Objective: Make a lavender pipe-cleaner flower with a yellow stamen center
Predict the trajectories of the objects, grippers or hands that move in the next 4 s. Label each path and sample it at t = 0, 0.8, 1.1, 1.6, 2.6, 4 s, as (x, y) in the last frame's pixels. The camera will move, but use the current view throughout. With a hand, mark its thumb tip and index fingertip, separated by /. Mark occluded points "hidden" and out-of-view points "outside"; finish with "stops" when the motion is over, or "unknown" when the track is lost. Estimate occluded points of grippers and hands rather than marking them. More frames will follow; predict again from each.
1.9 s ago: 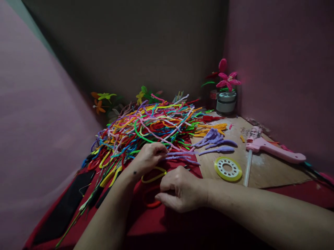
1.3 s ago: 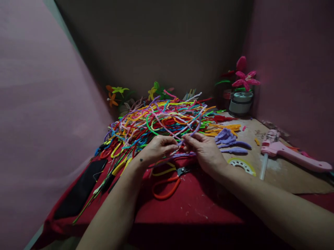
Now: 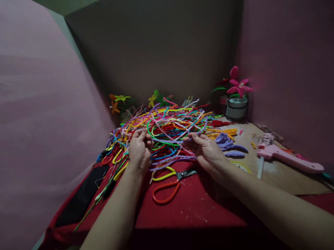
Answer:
lavender pipe cleaner: (168, 142) (175, 139) (173, 139) (172, 141) (168, 147) (170, 137)
left hand: (148, 129)/(145, 132) (160, 132)/(159, 133) (166, 134)/(167, 131) (171, 136)/(172, 137) (163, 129)/(163, 136) (177, 138)/(178, 142)
right hand: (192, 134)/(191, 136) (195, 130)/(192, 129) (186, 141)/(180, 140) (179, 149)/(178, 151) (172, 161)/(172, 171) (181, 151)/(180, 152)

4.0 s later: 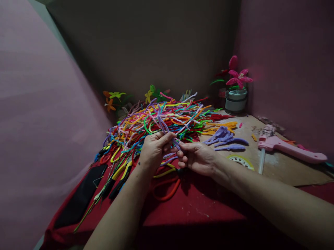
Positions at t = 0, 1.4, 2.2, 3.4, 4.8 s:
lavender pipe cleaner: (168, 133) (165, 130) (165, 128) (169, 135) (177, 136)
left hand: (175, 133)/(176, 137) (176, 137)/(177, 140) (176, 140)/(177, 140) (172, 133)/(172, 138) (179, 138)/(176, 145)

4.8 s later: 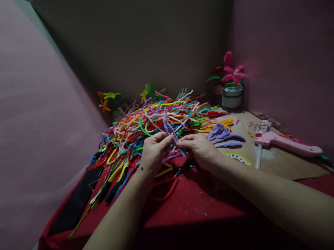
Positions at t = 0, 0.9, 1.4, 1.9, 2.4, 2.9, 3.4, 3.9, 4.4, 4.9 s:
lavender pipe cleaner: (173, 135) (177, 140) (170, 144) (171, 140) (171, 138) (176, 141) (171, 142) (171, 142) (168, 143) (172, 151)
left hand: (174, 137)/(172, 144) (174, 149)/(172, 154) (173, 142)/(172, 144) (172, 145)/(172, 148) (171, 140)/(169, 145) (173, 147)/(175, 147) (167, 142)/(167, 147) (166, 143)/(165, 149) (165, 143)/(162, 148) (171, 149)/(169, 154)
right hand: (175, 145)/(179, 147) (176, 151)/(179, 153) (180, 142)/(177, 147) (176, 148)/(176, 152) (174, 143)/(177, 149) (178, 145)/(177, 150) (175, 143)/(178, 146) (177, 142)/(178, 137) (180, 138)/(180, 136) (175, 150)/(178, 158)

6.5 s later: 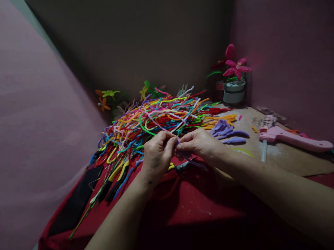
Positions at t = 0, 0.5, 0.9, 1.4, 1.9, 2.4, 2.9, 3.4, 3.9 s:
lavender pipe cleaner: (178, 144) (181, 143) (185, 143) (183, 144) (181, 145) (185, 138) (184, 138) (188, 137) (189, 134)
left hand: (176, 140)/(177, 142) (176, 134)/(173, 138) (187, 142)/(185, 154) (187, 145)/(184, 156) (186, 146)/(182, 158) (182, 145)/(186, 130) (177, 137)/(181, 133) (184, 148)/(192, 146) (188, 153)/(198, 152)
right hand: (174, 148)/(176, 154) (176, 141)/(177, 145) (178, 135)/(182, 140) (182, 131)/(186, 136) (179, 134)/(180, 137) (186, 127)/(190, 134) (186, 125)/(188, 130) stops

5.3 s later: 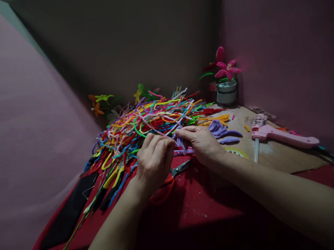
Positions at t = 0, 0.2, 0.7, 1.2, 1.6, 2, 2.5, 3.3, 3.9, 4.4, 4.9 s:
lavender pipe cleaner: (180, 142) (180, 142) (180, 142) (180, 141) (178, 141) (178, 144) (179, 143) (180, 142) (180, 144) (179, 144) (173, 134)
left hand: (173, 147)/(175, 148) (173, 146)/(176, 148) (180, 150)/(182, 145) (174, 144)/(170, 146) (174, 143)/(169, 147) (176, 149)/(175, 152) (180, 148)/(174, 140) (181, 161)/(178, 165) (178, 149)/(178, 143) (179, 146)/(178, 148) (174, 141)/(174, 143)
right hand: (176, 131)/(180, 140) (176, 131)/(181, 142) (176, 133)/(179, 139) (178, 128)/(182, 139) (176, 131)/(180, 142) (175, 134)/(178, 143) (176, 135)/(177, 136) (178, 132)/(182, 134) (178, 131)/(180, 136) (177, 133)/(181, 139) (173, 139)/(175, 142)

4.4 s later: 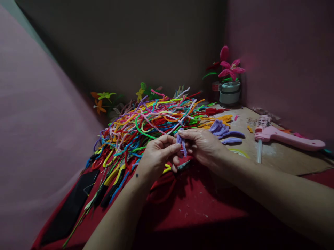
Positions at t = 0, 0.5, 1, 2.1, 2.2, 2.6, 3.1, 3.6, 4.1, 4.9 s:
lavender pipe cleaner: (181, 143) (175, 133) (174, 132) (174, 133) (175, 132) (176, 133) (179, 136) (180, 138) (180, 141) (177, 137)
left hand: (182, 145)/(180, 147) (176, 140)/(176, 142) (176, 142)/(175, 143) (178, 143)/(178, 142) (177, 142)/(177, 140) (178, 142)/(178, 140) (180, 143)/(180, 143) (179, 146)/(182, 146) (175, 150)/(178, 155) (178, 142)/(177, 146)
right hand: (179, 132)/(183, 139) (175, 138)/(177, 141) (176, 136)/(181, 136) (173, 141)/(175, 143) (174, 138)/(177, 143) (175, 139)/(182, 146) (177, 129)/(182, 135) (178, 129)/(183, 134) (180, 132)/(183, 133) (177, 139)/(180, 142)

